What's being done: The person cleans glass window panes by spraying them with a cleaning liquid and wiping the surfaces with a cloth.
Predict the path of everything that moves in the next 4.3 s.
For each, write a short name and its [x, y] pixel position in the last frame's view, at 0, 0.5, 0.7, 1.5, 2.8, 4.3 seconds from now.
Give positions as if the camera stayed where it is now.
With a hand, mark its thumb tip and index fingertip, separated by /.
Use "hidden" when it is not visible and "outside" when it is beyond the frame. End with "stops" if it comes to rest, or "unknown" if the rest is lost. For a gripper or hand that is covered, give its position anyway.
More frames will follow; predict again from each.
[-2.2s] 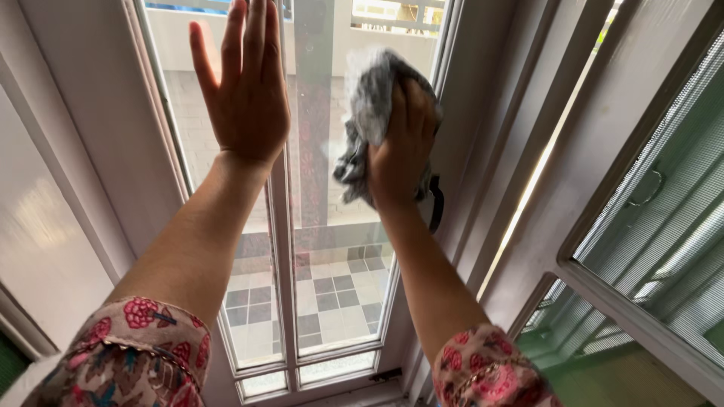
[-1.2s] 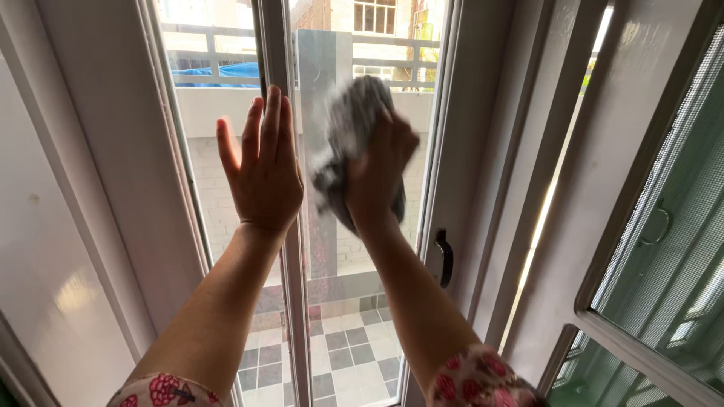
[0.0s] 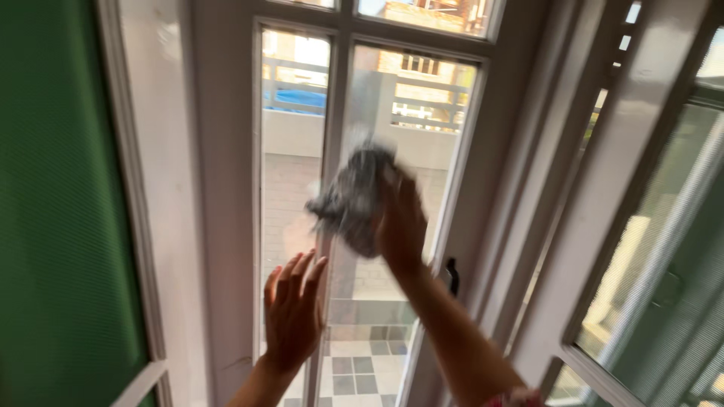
grey patterned cloth: [358, 199] [352, 256] [348, 320] outside outside [351, 349]
left hand: [310, 288]/[321, 258] [309, 291]/[315, 261] [310, 305]/[317, 273] [308, 404]/[310, 399] [302, 380]/[308, 390] [297, 333]/[304, 329]
right hand: [377, 192]/[376, 166] [342, 260]/[346, 238] [335, 323]/[334, 303] outside outside/[383, 406] [338, 355]/[339, 345]

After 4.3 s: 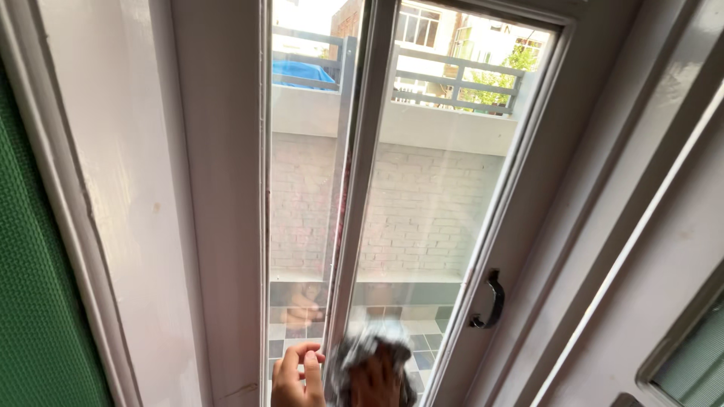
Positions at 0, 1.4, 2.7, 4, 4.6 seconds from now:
grey patterned cloth: [371, 364] [478, 152] outside [377, 392] [380, 283]
left hand: [310, 354]/[318, 347] [389, 261]/[375, 225] [422, 341]/[395, 286] [337, 375]/[340, 350] [322, 362]/[325, 318]
right hand: [356, 372]/[357, 361] [475, 144]/[494, 109] outside [353, 400]/[361, 391] [353, 288]/[372, 262]

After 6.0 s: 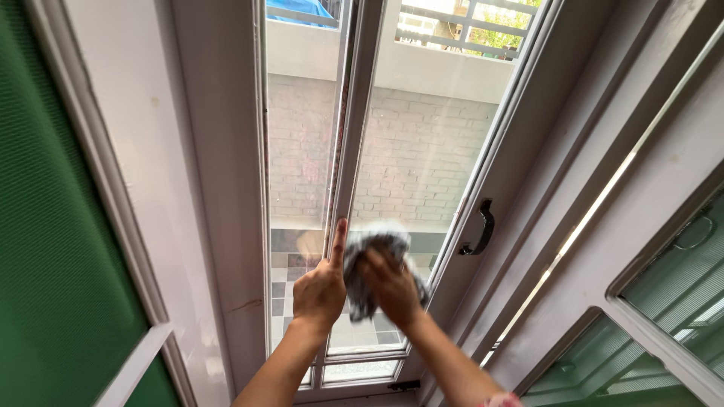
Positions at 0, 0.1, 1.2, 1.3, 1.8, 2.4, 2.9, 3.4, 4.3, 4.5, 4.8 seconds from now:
grey patterned cloth: [379, 271] [385, 236] [479, 43] [463, 83] [406, 249] [381, 347] [332, 325] [362, 160] [291, 239] [291, 274] [291, 316]
left hand: [328, 270]/[337, 223] [333, 260]/[339, 218] [352, 182]/[355, 141] [338, 198]/[342, 160] [339, 235]/[341, 197] [342, 224]/[347, 199] [335, 222]/[345, 199] [312, 227]/[323, 193] [250, 276]/[235, 247] [247, 298]/[232, 267] [246, 326]/[231, 295]
right hand: [367, 276]/[359, 264] [369, 246]/[368, 227] [472, 42]/outside [459, 81]/[497, 42] [406, 248]/[428, 233] [387, 354]/[411, 335] [322, 344]/[341, 321] [362, 152]/[375, 127] [274, 264]/[283, 241] [272, 296]/[281, 276] [281, 329]/[282, 315]

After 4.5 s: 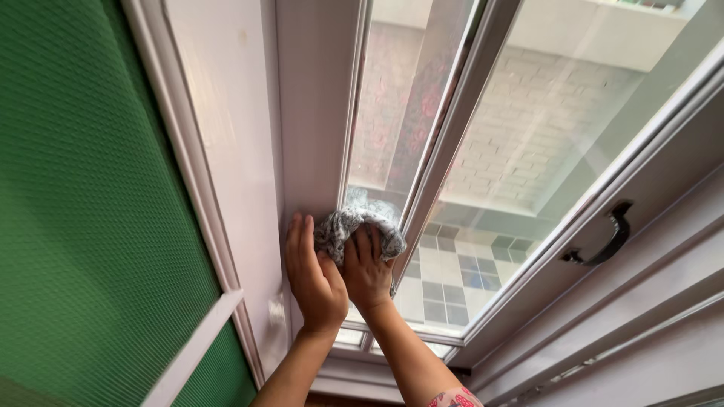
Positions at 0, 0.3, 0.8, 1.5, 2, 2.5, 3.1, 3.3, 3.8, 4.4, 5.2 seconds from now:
grey patterned cloth: [360, 235] [351, 277] [372, 328] [458, 138] outside outside outside outside outside outside outside
left hand: [318, 256]/[307, 220] [310, 282]/[300, 247] [323, 282]/[316, 247] [380, 217]/[370, 170] [444, 30]/outside outside outside outside outside outside outside
right hand: [337, 254]/[349, 236] [339, 288]/[342, 274] [357, 336]/[347, 321] [432, 144]/[435, 107] outside outside outside unknown

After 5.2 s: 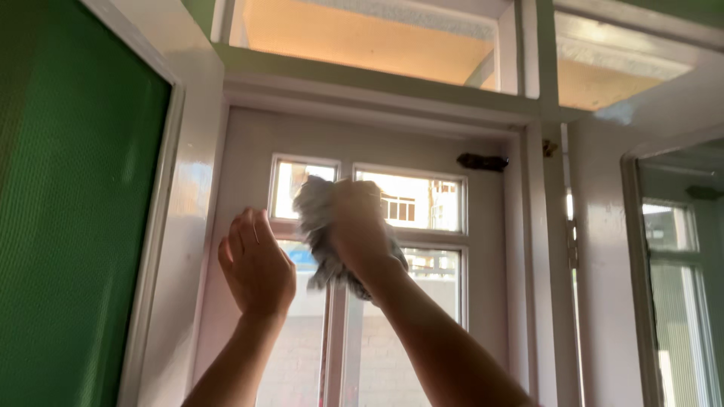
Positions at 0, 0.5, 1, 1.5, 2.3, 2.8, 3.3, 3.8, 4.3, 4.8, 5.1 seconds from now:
grey patterned cloth: [342, 235] [432, 234] [414, 271] [380, 228] [384, 261] [447, 241] [373, 240] [445, 260] [377, 228] [450, 238] [449, 279]
left hand: [270, 242]/[257, 209] [344, 241]/[341, 207] [331, 234]/[334, 210] [334, 224]/[337, 211] [339, 223]/[342, 214] [333, 218]/[338, 212] [334, 226]/[339, 214] [327, 221]/[333, 214] [340, 222]/[339, 212] [338, 236]/[340, 217] [340, 235]/[343, 216]
right hand: [318, 212]/[305, 218] [436, 220]/[433, 198] [416, 239]/[427, 227] [382, 204]/[376, 174] [383, 226]/[390, 224] [412, 212]/[415, 200] [355, 210]/[359, 199] [437, 225]/[446, 216] [370, 207]/[361, 178] [437, 213]/[459, 183] [442, 261]/[467, 231]

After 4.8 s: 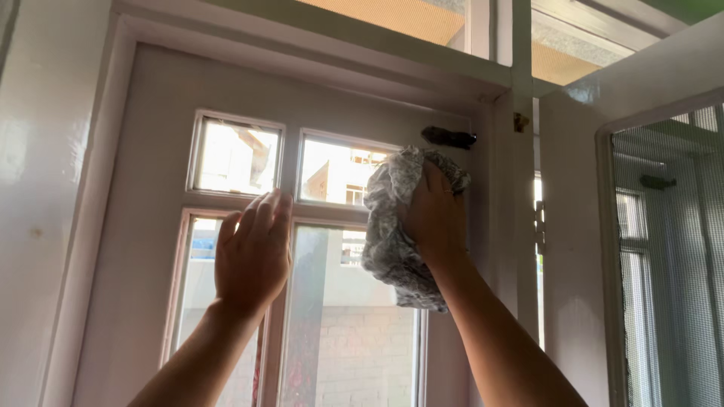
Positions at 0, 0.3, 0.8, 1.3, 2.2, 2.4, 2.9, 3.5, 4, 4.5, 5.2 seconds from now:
grey patterned cloth: [407, 224] [404, 268] [328, 296] outside [385, 280] [372, 323] outside outside outside outside outside
left hand: [278, 218]/[282, 196] [281, 217]/[285, 195] [276, 226]/[291, 199] [278, 283]/[288, 255] [314, 326]/[320, 283] outside/[286, 363] outside outside outside outside outside
right hand: [393, 195]/[418, 163] [397, 248]/[425, 216] [324, 291]/[355, 249] outside [375, 273]/[394, 241] [369, 324]/[389, 294] outside outside outside outside outside

